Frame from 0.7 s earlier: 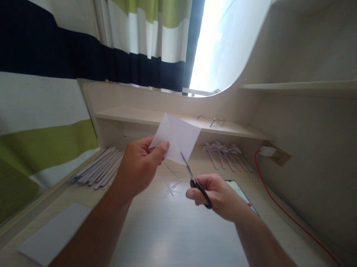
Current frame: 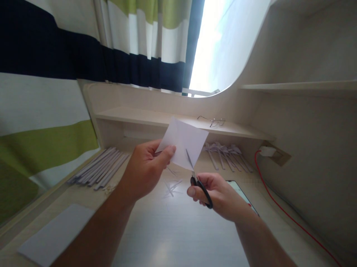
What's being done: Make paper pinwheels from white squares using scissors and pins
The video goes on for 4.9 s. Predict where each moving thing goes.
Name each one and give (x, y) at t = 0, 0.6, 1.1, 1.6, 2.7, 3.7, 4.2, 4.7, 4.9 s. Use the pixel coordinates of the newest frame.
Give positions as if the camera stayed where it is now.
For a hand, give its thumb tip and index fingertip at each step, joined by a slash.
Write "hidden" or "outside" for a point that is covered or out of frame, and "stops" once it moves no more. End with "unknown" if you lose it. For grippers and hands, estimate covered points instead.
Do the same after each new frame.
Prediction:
white paper square: (184, 143) (183, 142) (184, 143) (185, 144) (186, 182) (164, 197) (167, 196) (173, 200) (173, 198)
black-handled scissors: (197, 180) (197, 180) (198, 179) (198, 179) (204, 178) (194, 196) (191, 217) (195, 222) (195, 222)
left hand: (176, 147)/(168, 162) (175, 147)/(168, 162) (176, 147)/(169, 163) (177, 148)/(170, 163) (184, 191)/(180, 196) (167, 198)/(162, 198) (170, 200)/(166, 205) (175, 202)/(173, 207) (174, 201)/(172, 207)
right hand: (185, 191)/(194, 199) (185, 190)/(197, 200) (185, 190)/(198, 201) (185, 189)/(197, 200) (190, 188)/(189, 187) (192, 209)/(199, 208) (193, 221)/(194, 214) (192, 212)/(185, 213) (191, 214)/(185, 216)

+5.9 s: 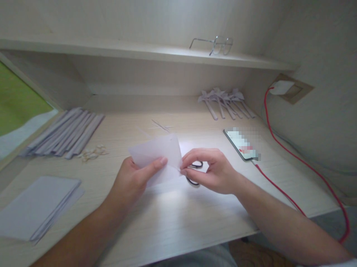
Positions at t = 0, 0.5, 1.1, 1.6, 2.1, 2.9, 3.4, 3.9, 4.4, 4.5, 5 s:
white paper square: (159, 158) (159, 157) (161, 157) (164, 159) (170, 176) (161, 176) (161, 178) (161, 179) (163, 163) (162, 155) (160, 156)
left hand: (168, 160)/(167, 156) (166, 159)/(165, 154) (169, 159)/(166, 155) (172, 162)/(170, 159) (179, 176)/(176, 180) (165, 170)/(162, 175) (167, 173)/(161, 180) (165, 174)/(162, 178) (157, 155)/(153, 141) (158, 153)/(157, 144) (168, 160)/(168, 158)
right hand: (185, 171)/(181, 173) (186, 166)/(186, 166) (185, 166)/(185, 160) (188, 163)/(189, 159) (186, 160)/(186, 151) (190, 173)/(184, 175) (186, 175)/(184, 176) (192, 177)/(183, 180) (189, 170)/(183, 171) (189, 166)/(184, 166) (185, 173)/(178, 173)

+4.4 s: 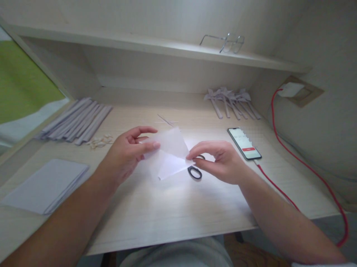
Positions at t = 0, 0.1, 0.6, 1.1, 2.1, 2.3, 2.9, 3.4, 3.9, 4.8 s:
white paper square: (168, 154) (168, 146) (165, 146) (166, 148) (167, 148) (167, 148) (177, 149) (168, 149) stops
left hand: (163, 145)/(159, 132) (164, 142)/(163, 135) (173, 151)/(173, 150) (175, 152)/(172, 146) (175, 152)/(172, 150) (175, 150)/(170, 152) (175, 154)/(171, 142) (172, 150)/(171, 150) stops
right hand: (193, 161)/(187, 162) (193, 157)/(188, 157) (189, 163)/(183, 163) (188, 162)/(187, 163) (187, 162)/(187, 161) (187, 164)/(188, 162) (190, 149)/(198, 140) (189, 161)/(184, 156) (188, 166)/(186, 164) (188, 164)/(187, 165)

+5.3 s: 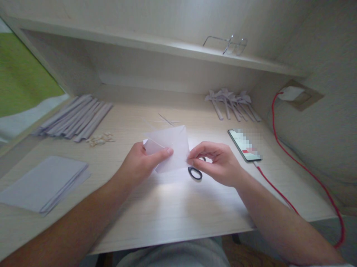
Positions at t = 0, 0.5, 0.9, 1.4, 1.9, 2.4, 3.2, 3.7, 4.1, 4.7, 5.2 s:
white paper square: (170, 149) (170, 149) (179, 165) (172, 150) (166, 147) (167, 148) (169, 149) (162, 143) (156, 138) (146, 134) (145, 133)
black-handled scissors: (194, 170) (194, 170) (194, 170) (194, 170) (194, 170) (194, 170) (194, 170) (194, 170) (191, 164) (199, 152) (193, 159)
left hand: (175, 151)/(170, 151) (176, 152)/(172, 153) (180, 165)/(176, 168) (179, 152)/(176, 153) (174, 150)/(171, 149) (175, 151)/(171, 149) (177, 151)/(172, 152) (168, 144)/(166, 143) (164, 140)/(162, 137) (151, 132)/(151, 128) (151, 132)/(151, 125)
right hand: (190, 162)/(189, 162) (190, 163)/(192, 158) (191, 153)/(198, 143) (188, 150)/(197, 150) (191, 161)/(187, 161) (189, 160)/(187, 160) (191, 158)/(192, 157) (191, 158)/(194, 159) (200, 168)/(200, 169) (194, 164)/(203, 163) (191, 175)/(202, 169)

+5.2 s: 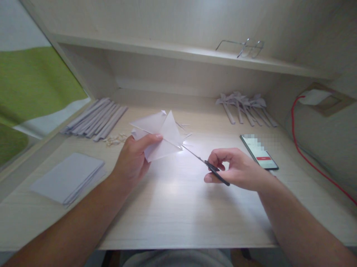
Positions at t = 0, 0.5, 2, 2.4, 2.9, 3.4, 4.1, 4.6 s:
white paper square: (160, 136) (160, 136) (160, 136) (160, 137) (187, 172) (185, 153) (176, 146) (156, 131)
black-handled scissors: (208, 164) (207, 164) (208, 164) (207, 164) (223, 147) (224, 142) (216, 147) (200, 162)
left hand: (166, 135)/(165, 128) (166, 133)/(167, 129) (165, 134)/(162, 128) (166, 134)/(163, 130) (188, 176)/(185, 176) (184, 151)/(183, 148) (183, 147)/(180, 144) (164, 130)/(158, 123)
right hand: (202, 180)/(214, 174) (201, 178)/(215, 175) (201, 179)/(216, 175) (203, 180)/(217, 175) (206, 162)/(211, 155) (205, 152)/(215, 150) (199, 156)/(209, 153) (192, 175)/(202, 173)

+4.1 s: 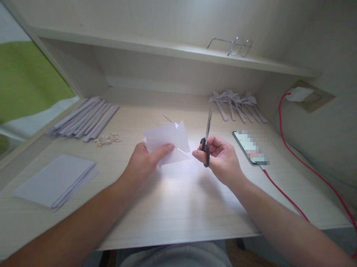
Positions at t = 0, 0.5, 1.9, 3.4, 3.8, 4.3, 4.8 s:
white paper square: (169, 144) (147, 129) (184, 167) (150, 131) (150, 131) (150, 131) (146, 128)
black-handled scissors: (206, 142) (192, 158) (207, 146) (193, 158) (193, 158) (194, 158) (196, 155)
left hand: (176, 144)/(173, 142) (155, 128)/(150, 121) (185, 172)/(181, 175) (159, 132)/(153, 124) (159, 132)/(154, 122) (160, 132)/(154, 121) (156, 130)/(152, 122)
right hand: (192, 153)/(202, 150) (185, 171)/(195, 169) (195, 164)/(203, 155) (189, 173)/(193, 170) (189, 174)/(194, 171) (190, 174)/(197, 172) (191, 168)/(201, 168)

